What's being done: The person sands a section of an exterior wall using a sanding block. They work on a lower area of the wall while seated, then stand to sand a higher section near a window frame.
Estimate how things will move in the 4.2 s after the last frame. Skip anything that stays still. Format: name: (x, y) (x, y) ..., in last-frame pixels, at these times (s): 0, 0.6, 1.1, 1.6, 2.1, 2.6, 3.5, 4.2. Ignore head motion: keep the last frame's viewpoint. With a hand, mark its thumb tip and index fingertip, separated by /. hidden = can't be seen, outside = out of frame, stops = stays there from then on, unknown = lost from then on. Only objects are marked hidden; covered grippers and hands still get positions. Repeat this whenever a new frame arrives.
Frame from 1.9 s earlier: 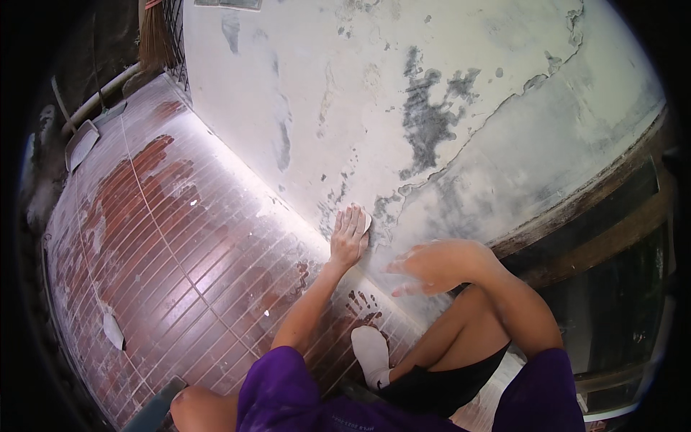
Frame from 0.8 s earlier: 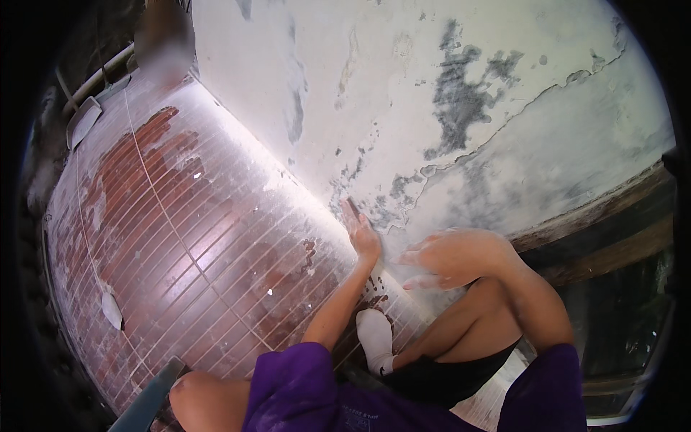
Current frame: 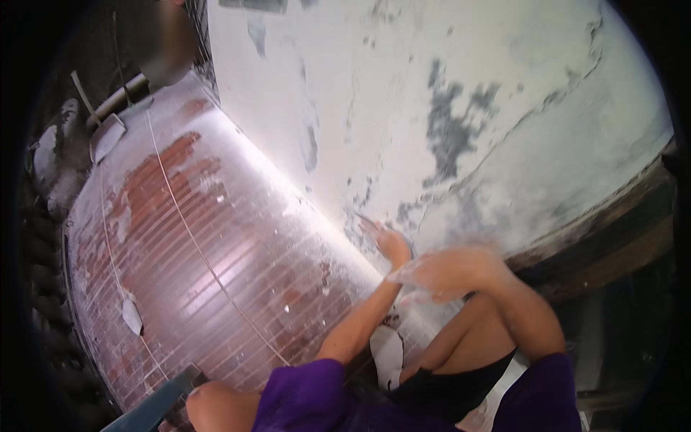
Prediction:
sanding block: (368, 224) outside hidden hidden hidden (577, 89) hidden hidden
left hand: (374, 229)/(358, 228) outside unknown
right hand: (408, 303)/(403, 286) (386, 339)/(372, 325) (552, 397)/(526, 388) (474, 429)/(467, 414) outside unknown

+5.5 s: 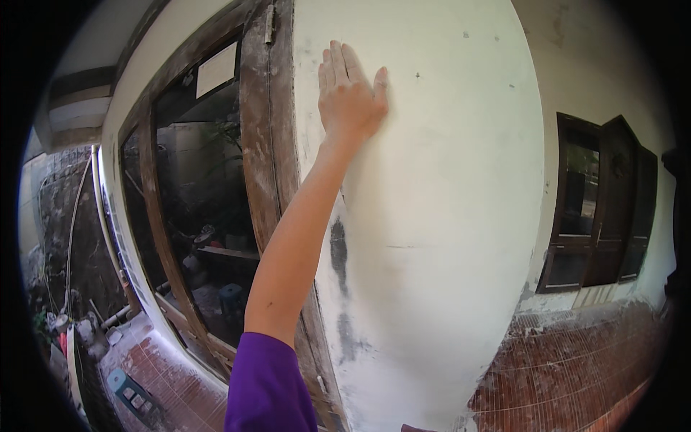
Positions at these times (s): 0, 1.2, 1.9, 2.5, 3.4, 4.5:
sanding block: (413, 429) (372, 149) (339, 49) (337, 54) (338, 42) (350, 122)
left hand: (381, 72)/(341, 47) (372, 325)/(367, 293) (372, 333)/(374, 305) (373, 331)/(377, 306) (368, 337)/(377, 317) (358, 354)/(357, 326)
right hand: outside/(408, 429) (359, 169)/(363, 131) (334, 65)/(336, 38) (328, 65)/(328, 34) (330, 52)/(335, 24) (343, 133)/(341, 98)

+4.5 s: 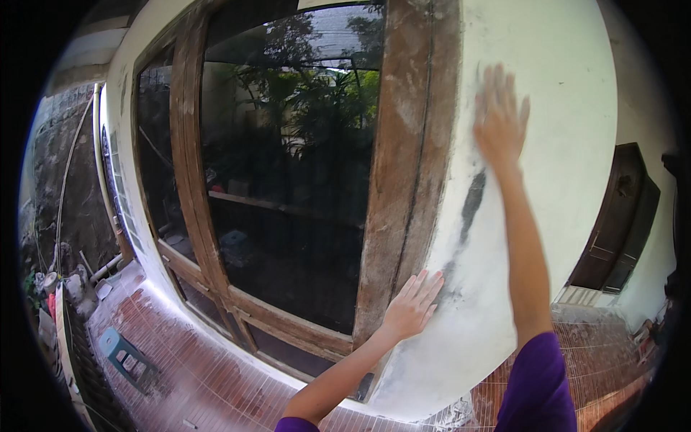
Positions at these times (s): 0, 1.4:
sanding block: (491, 90) (483, 148)
left hand: (435, 307)/(440, 277) (318, 278)/(345, 244)
right hand: (481, 96)/(488, 67) (472, 172)/(474, 140)

